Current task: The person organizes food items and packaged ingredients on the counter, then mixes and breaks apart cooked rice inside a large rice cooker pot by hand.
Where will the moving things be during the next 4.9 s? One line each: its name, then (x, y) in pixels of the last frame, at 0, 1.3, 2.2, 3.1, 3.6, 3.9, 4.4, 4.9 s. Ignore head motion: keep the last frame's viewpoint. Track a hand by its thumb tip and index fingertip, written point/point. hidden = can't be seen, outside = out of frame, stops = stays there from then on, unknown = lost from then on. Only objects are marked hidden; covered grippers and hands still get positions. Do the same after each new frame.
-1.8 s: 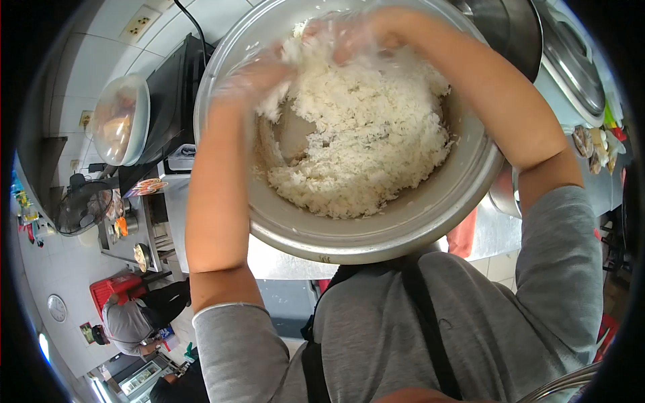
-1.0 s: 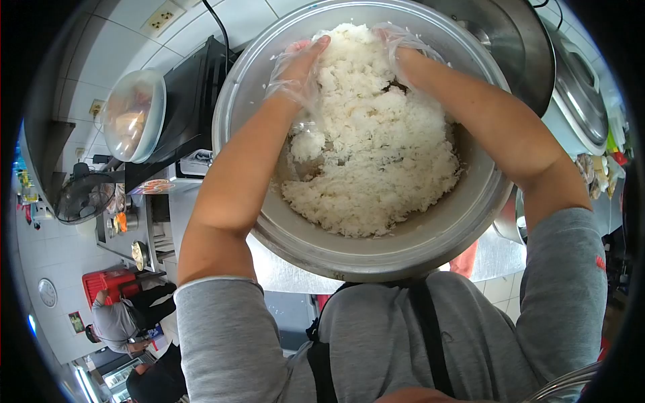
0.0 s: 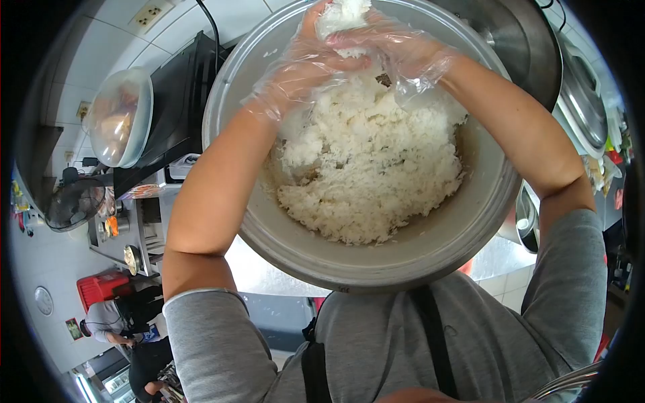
left hand: (367, 62)/outside (316, 104)/(309, 90) (373, 28)/(339, 20) (339, 18)/(312, 23) (343, 25)/(336, 17) (330, 101)/(318, 52) (377, 90)/(362, 56) (350, 27)/(346, 17)
right hand: (339, 44)/(324, 34) (352, 52)/(354, 28) (357, 2)/(353, 3) (336, 26)/(350, 26) (320, 43)/(329, 36) (368, 82)/(371, 80) (338, 68)/(334, 52) (361, 30)/(353, 31)

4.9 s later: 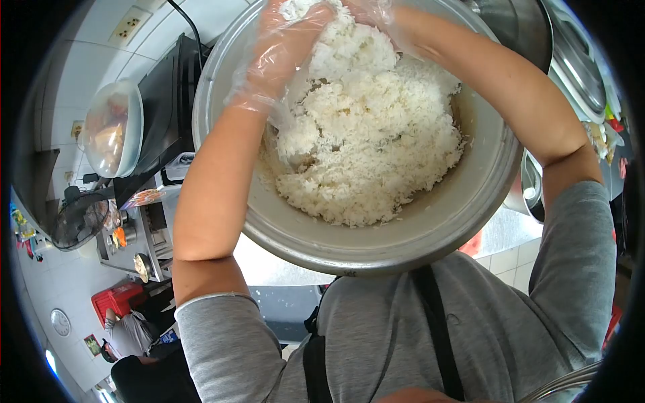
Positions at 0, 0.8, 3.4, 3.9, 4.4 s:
cooked white rice: (367, 123) (365, 129) hidden hidden (381, 132)
left hand: (325, 6)/outside (304, 15)/(294, 12) unknown
right hand: (340, 9)/(333, 12) (326, 18)/(320, 17) unknown

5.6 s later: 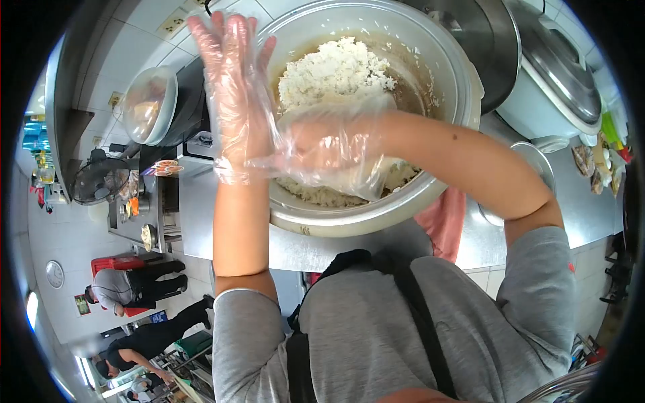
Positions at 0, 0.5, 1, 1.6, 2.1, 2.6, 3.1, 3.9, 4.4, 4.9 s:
cooked white rice: (341, 106) (332, 119) (342, 124) (347, 137) (328, 114) (334, 112) (342, 120) (340, 128) (324, 127) (325, 124)
golden-brown rice crust chunk: hidden (350, 145) (340, 157) (331, 155) stops
left hand: (234, 27)/(194, 22) (346, 170)/(332, 125) (369, 122)/(365, 105) (345, 69)/(332, 65) (332, 31)/(340, 26) (321, 29)/(316, 16) (295, 24)/(293, 17) (349, 127)/(362, 76) (350, 75)/(346, 32) (364, 65)/(355, 45)
right hand: (284, 170)/(316, 163) (369, 150)/(368, 111) (372, 133)/(371, 120) (361, 70)/(357, 55) outside/(332, 3) outside/(324, 20) (319, 20)/(330, 31) (353, 84)/(357, 94) (345, 49)/(341, 54) (331, 22)/(333, 38)

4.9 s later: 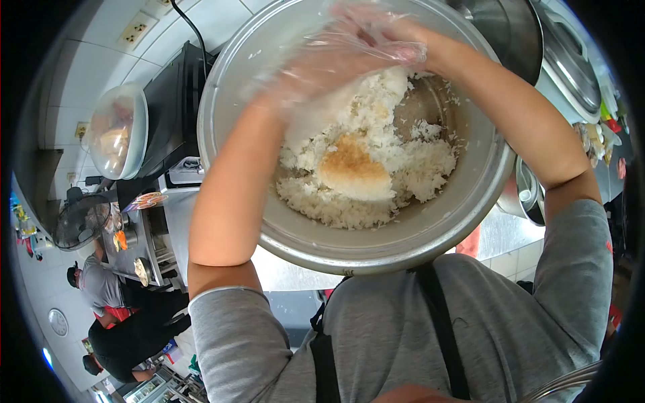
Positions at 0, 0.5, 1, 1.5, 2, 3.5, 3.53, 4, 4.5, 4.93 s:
cooked white rice: (361, 141) (368, 133) (368, 133) (376, 122) (377, 127) (364, 135) (366, 134) (387, 135) (379, 138) (386, 141)
left hand: (400, 63)/(374, 36) outside (353, 112)/(320, 48) (379, 119)/(358, 65) (348, 82)/(342, 44) (351, 141)/(345, 130) (354, 135)/(351, 115) (343, 70)/(325, 39) (298, 51)/(286, 29) (333, 65)/(317, 47)
right hand: (344, 8)/(339, 28) (331, 21)/(308, 26) (368, 73)/(365, 67) (345, 110)/(353, 108) (338, 52)/(328, 66) (343, 105)/(344, 99) (343, 103)/(345, 100) (334, 51)/(326, 54) (359, 43)/(326, 22) (334, 32)/(327, 22)

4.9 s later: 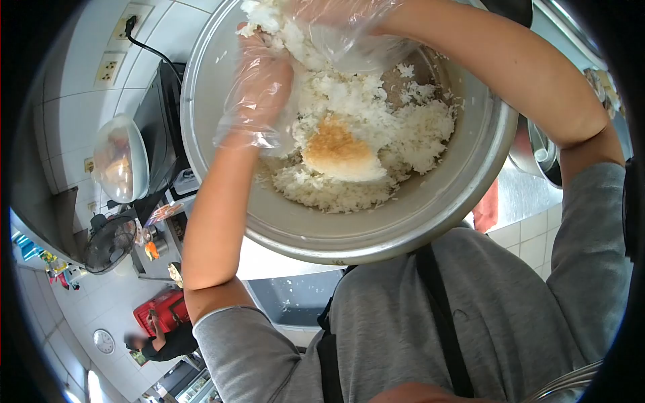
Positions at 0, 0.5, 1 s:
cooked white rice: (355, 119) (357, 114) (377, 112)
golden-brown rice crust chunk: (340, 151) (351, 151) (398, 101)
left hand: (289, 49)/(271, 35) (345, 200)/(374, 167) (410, 127)/(418, 95)
right hand: (289, 13)/(280, 5) (283, 8)/outside (270, 5)/outside

